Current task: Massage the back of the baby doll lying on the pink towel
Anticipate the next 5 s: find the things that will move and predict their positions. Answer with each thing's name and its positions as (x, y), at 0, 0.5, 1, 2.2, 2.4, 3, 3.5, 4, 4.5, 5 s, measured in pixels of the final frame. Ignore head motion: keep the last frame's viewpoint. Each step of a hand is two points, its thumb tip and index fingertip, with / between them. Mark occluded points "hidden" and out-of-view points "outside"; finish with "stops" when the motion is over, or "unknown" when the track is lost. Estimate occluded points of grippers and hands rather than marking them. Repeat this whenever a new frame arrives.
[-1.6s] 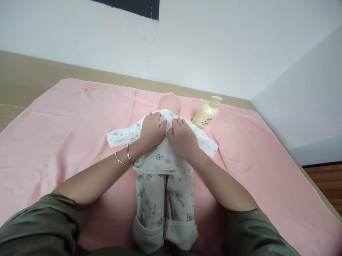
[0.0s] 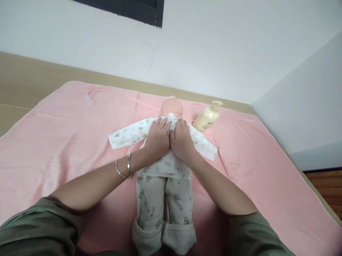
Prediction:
left hand: (166, 131)/(172, 126) (166, 129)/(167, 120) (164, 124)/(166, 121) (163, 124)/(164, 126) (164, 126)/(163, 129) (165, 124)/(166, 125) (166, 125)/(165, 118) (165, 125)/(166, 118) (166, 125)/(166, 118) (166, 126)/(167, 124)
right hand: (173, 130)/(174, 120) (173, 125)/(178, 118) (169, 130)/(172, 120) (169, 133)/(172, 124) (171, 131)/(171, 127) (169, 131)/(173, 122) (172, 125)/(175, 116) (171, 127)/(174, 116) (172, 126)/(174, 116) (171, 131)/(170, 119)

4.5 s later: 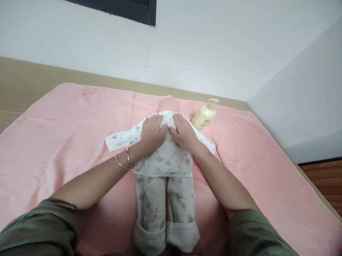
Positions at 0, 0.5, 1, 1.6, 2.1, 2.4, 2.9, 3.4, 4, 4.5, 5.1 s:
left hand: (163, 124)/(164, 118) (164, 125)/(164, 123) (164, 127)/(165, 128) (167, 131)/(167, 124) (162, 121)/(162, 125) (168, 134)/(168, 126) (164, 125)/(165, 124) (161, 119)/(162, 124) (161, 122)/(164, 123) (162, 122)/(164, 124) (166, 129)/(168, 126)

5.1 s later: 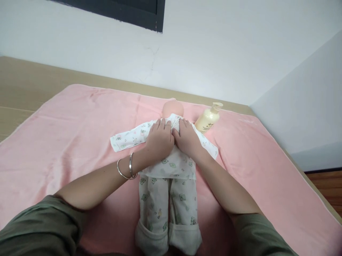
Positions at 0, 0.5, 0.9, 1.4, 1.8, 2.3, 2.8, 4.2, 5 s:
left hand: (170, 132)/(173, 128) (169, 131)/(170, 128) (167, 128)/(169, 125) (171, 136)/(172, 125) (164, 125)/(165, 128) (166, 127)/(168, 127) (165, 125)/(167, 128) (167, 126)/(168, 127) (167, 126)/(167, 129)
right hand: (174, 128)/(177, 121) (176, 128)/(175, 125) (174, 130)/(175, 125) (179, 124)/(178, 123) (171, 134)/(174, 122) (174, 129)/(176, 121) (172, 128)/(175, 116) (174, 130)/(175, 123) (174, 131)/(174, 124)

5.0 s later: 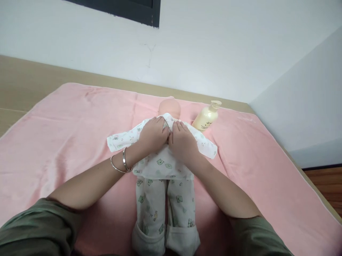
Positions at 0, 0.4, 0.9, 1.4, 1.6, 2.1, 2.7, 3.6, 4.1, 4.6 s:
left hand: (164, 125)/(165, 129) (168, 131)/(168, 123) (162, 122)/(162, 127) (164, 125)/(165, 127) (163, 123)/(162, 127) (163, 127)/(163, 128) (170, 134)/(170, 123) (167, 129)/(167, 120) unknown
right hand: (171, 131)/(171, 123) (174, 123)/(174, 121) (172, 129)/(170, 122) (171, 129)/(172, 122) (171, 128)/(172, 121) (171, 128)/(172, 120) (174, 122)/(176, 116) (173, 125)/(172, 121) (166, 135)/(166, 123) (173, 126)/(174, 120)

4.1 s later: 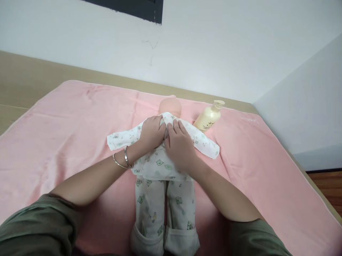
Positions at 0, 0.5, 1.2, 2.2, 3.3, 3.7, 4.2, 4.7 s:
right hand: (167, 135)/(167, 123) (174, 126)/(175, 119) (174, 126)/(173, 120) (175, 126)/(175, 120) (170, 127)/(169, 115) (171, 127)/(169, 114) (171, 126)/(167, 116) (166, 130)/(162, 118)

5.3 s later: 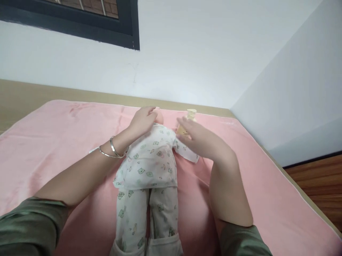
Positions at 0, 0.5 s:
left hand: (155, 113)/(158, 110) (179, 101)/(187, 102)
right hand: (177, 133)/(175, 119) (185, 111)/(187, 102)

